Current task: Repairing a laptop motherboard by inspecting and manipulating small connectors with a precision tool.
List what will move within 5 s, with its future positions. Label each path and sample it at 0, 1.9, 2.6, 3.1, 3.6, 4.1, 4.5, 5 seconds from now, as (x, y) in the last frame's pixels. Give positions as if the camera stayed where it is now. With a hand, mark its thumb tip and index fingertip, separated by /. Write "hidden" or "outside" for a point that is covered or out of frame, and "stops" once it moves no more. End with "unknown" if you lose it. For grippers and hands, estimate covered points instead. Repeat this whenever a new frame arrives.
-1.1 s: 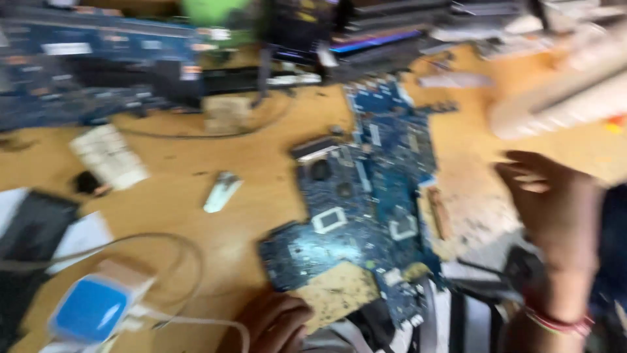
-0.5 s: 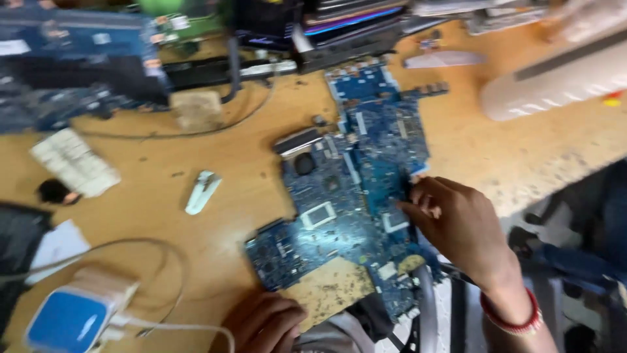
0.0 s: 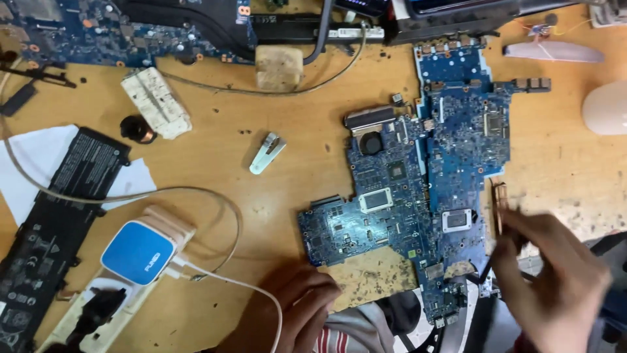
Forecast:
black precision tweezers: (502, 247) hidden (359, 266) (363, 262) (365, 259) (367, 248) (367, 249) (375, 257)
left hand: (334, 299)/(336, 287) (326, 309)/(321, 273) (333, 292)/(325, 253) (329, 277)/(326, 253) (328, 276)/(328, 252) (333, 282)/(332, 246) (338, 284)/(329, 261) (340, 284)/(327, 262)
right hand: (506, 251)/(498, 232) (367, 279)/(364, 255) (347, 256)/(345, 252) (352, 249)/(349, 249) (357, 247)/(354, 248) (359, 242)/(357, 238) (360, 240)/(355, 241) (362, 243)/(357, 249)

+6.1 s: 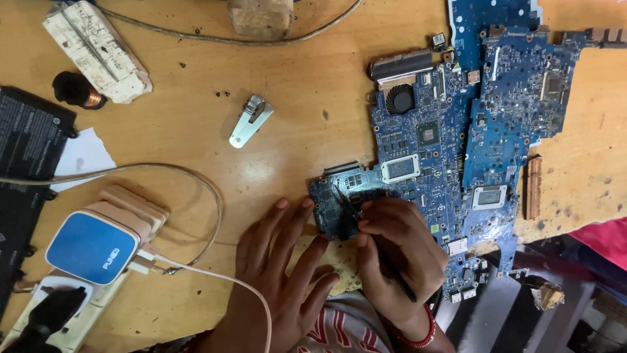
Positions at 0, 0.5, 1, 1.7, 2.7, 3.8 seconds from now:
black precision tweezers: (375, 243) (375, 244) (388, 247) (405, 212) (390, 202) (367, 261)
right hand: (364, 233)/(359, 227) (365, 233)/(360, 229) (377, 235)/(377, 225) (385, 217)/(398, 198) (384, 208)/(389, 199) (339, 234)/(350, 244)

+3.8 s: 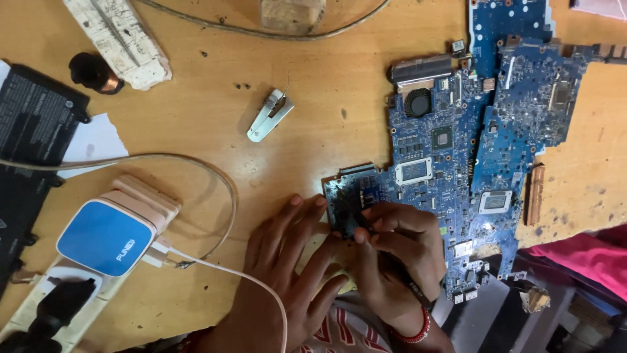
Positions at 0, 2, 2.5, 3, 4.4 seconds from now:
black precision tweezers: (388, 260) hidden hidden hidden (396, 287)
right hand: (359, 232)/(370, 242) (480, 286)/(436, 246) (472, 273)/(428, 253) (433, 297)/(419, 263) (376, 265)/(367, 253)

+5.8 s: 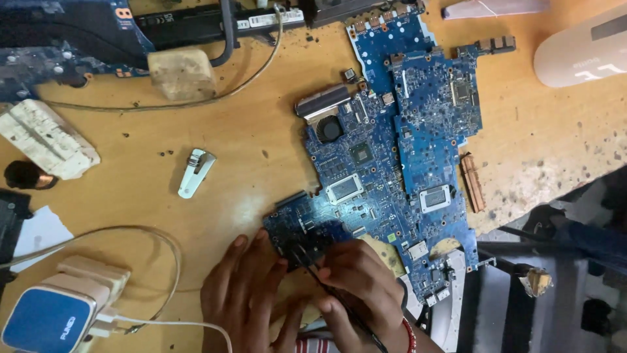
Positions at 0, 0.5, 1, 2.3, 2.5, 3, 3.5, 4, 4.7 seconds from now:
black precision tweezers: (341, 300) (445, 266) (477, 238) (396, 225) (396, 217) (400, 230) (408, 229) stops
blue laptop motherboard with fan: (355, 187) (355, 187) (355, 187) (313, 204) stops
left hand: (309, 300)/(282, 266) (292, 319)/(281, 274) (290, 317)/(282, 281) (322, 302)/(316, 271) (322, 296)/(314, 262) (321, 291)/(315, 260) (316, 278)/(317, 257) stops
right hand: (322, 301)/(319, 276) (424, 239)/(431, 223) (444, 217)/(437, 216) (385, 226)/(386, 214) (373, 214)/(379, 213) (377, 213)/(374, 221) (382, 209)/(383, 225) stops

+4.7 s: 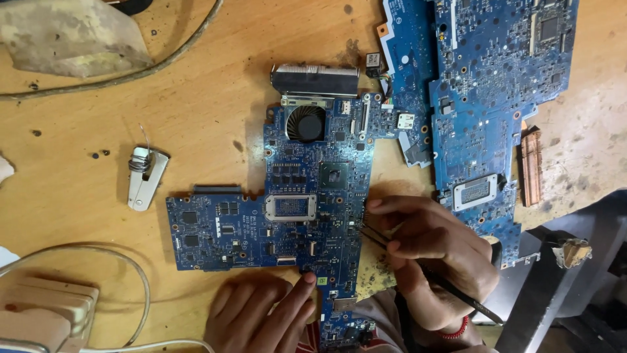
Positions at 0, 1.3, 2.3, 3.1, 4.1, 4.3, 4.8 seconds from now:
black precision tweezers: (431, 275) (423, 301) (400, 319) (401, 313) stops
left hand: (311, 296)/(311, 273) (317, 333)/(310, 286) (331, 341)/(328, 290) stops
right hand: (395, 243)/(393, 259) (394, 283)/(388, 275) (383, 300)/(378, 292) (384, 291)/(380, 290) stops

